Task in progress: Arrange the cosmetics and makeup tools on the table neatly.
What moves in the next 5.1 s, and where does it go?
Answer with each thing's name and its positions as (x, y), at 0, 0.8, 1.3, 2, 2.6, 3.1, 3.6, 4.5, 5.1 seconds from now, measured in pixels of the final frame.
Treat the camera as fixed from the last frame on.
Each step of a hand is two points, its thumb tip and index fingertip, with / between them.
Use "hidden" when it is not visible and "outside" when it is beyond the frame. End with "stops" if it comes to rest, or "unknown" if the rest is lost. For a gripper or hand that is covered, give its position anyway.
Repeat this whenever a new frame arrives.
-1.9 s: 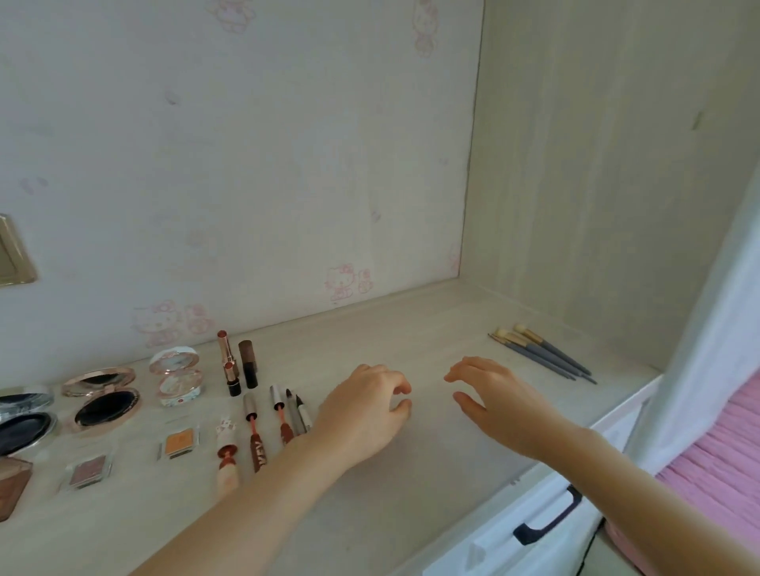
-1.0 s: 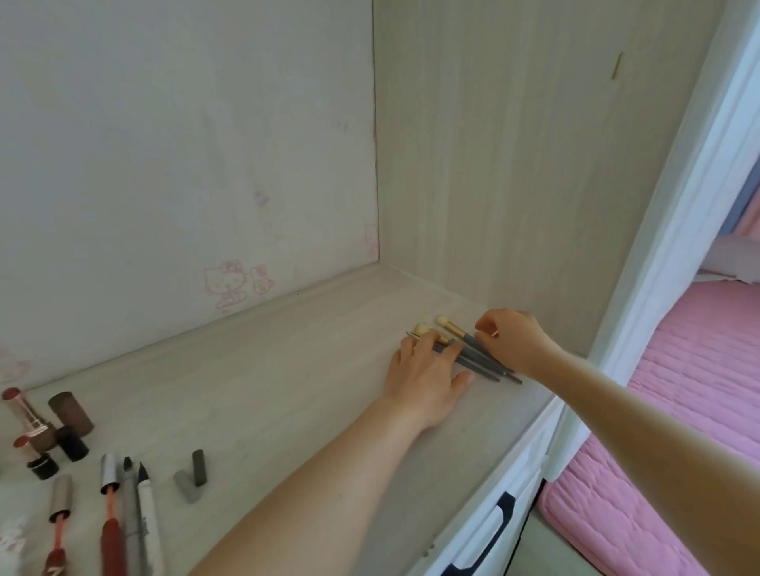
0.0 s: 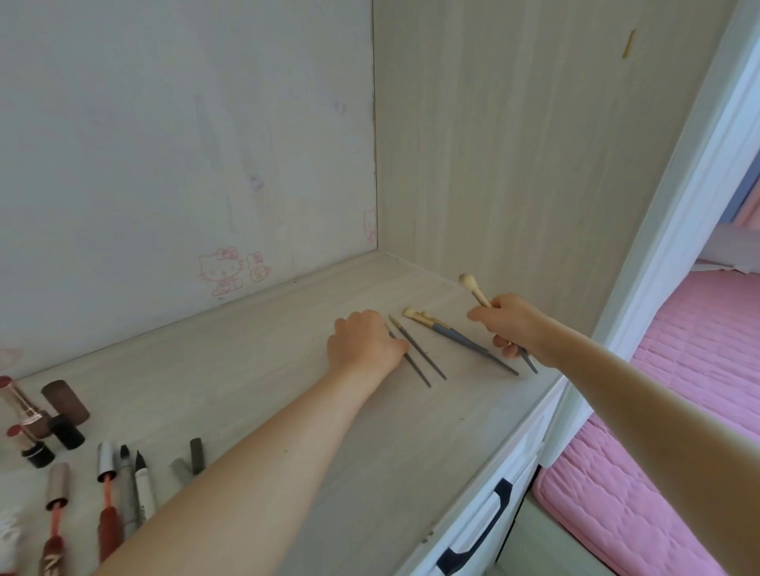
large fluffy makeup brush with gray handle: (498, 321) (492, 317) (487, 323) (499, 337) (458, 344) (318, 378) (86, 485) outside outside
slim blending makeup brush with gray handle: (470, 342) (470, 342) (479, 347) (483, 347) (439, 354) (297, 394) (68, 495) outside outside
medium makeup brush with gray handle: (444, 330) (444, 330) (437, 342) (411, 354) (352, 352) (140, 403) outside outside outside
thin gray detail makeup brushes: (412, 353) (412, 334) (404, 330) (408, 329) (334, 361) (101, 440) outside hidden hidden
left hand: (402, 338)/(384, 340) (399, 324)/(390, 320) (401, 330)/(392, 323) (414, 341)/(399, 330) (357, 341)/(372, 357) (185, 377)/(212, 383) outside outside outside
right hand: (471, 316)/(480, 325) (463, 328)/(466, 331) (455, 339)/(467, 334) (467, 334)/(463, 341) (430, 336)/(418, 345) (289, 368)/(271, 376) (52, 492)/(19, 491) outside outside

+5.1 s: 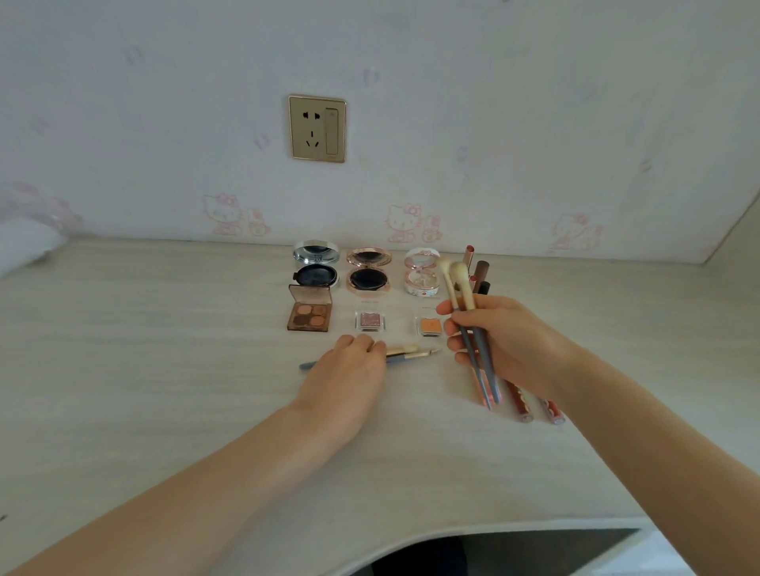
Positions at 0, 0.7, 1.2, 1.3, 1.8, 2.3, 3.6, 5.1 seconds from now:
large fluffy makeup brush with gray handle: (477, 330) (427, 318) (407, 330) (408, 338) (371, 369) (367, 382) (362, 380) (375, 380)
slim blending makeup brush with gray handle: (465, 334) (411, 317) (395, 324) (396, 330) (369, 377) (367, 393) (367, 390) (378, 389)
thin gray detail makeup brushes: (380, 360) (367, 363) (367, 363) (367, 363) (367, 363) (367, 363) (365, 358) (388, 379)
left hand: (353, 367)/(381, 338) (401, 335)/(417, 337) (383, 349)/(398, 365) (376, 354)/(382, 378) (349, 377)/(346, 384) (342, 395)/(342, 390) (363, 383)/(367, 335) (381, 387)/(383, 338)
right hand: (451, 319)/(435, 315) (412, 290)/(400, 286) (425, 266)/(416, 274) (420, 286)/(410, 283) (410, 372)/(399, 369) (414, 389)/(411, 387) (402, 388)/(409, 370) (399, 388)/(404, 349)

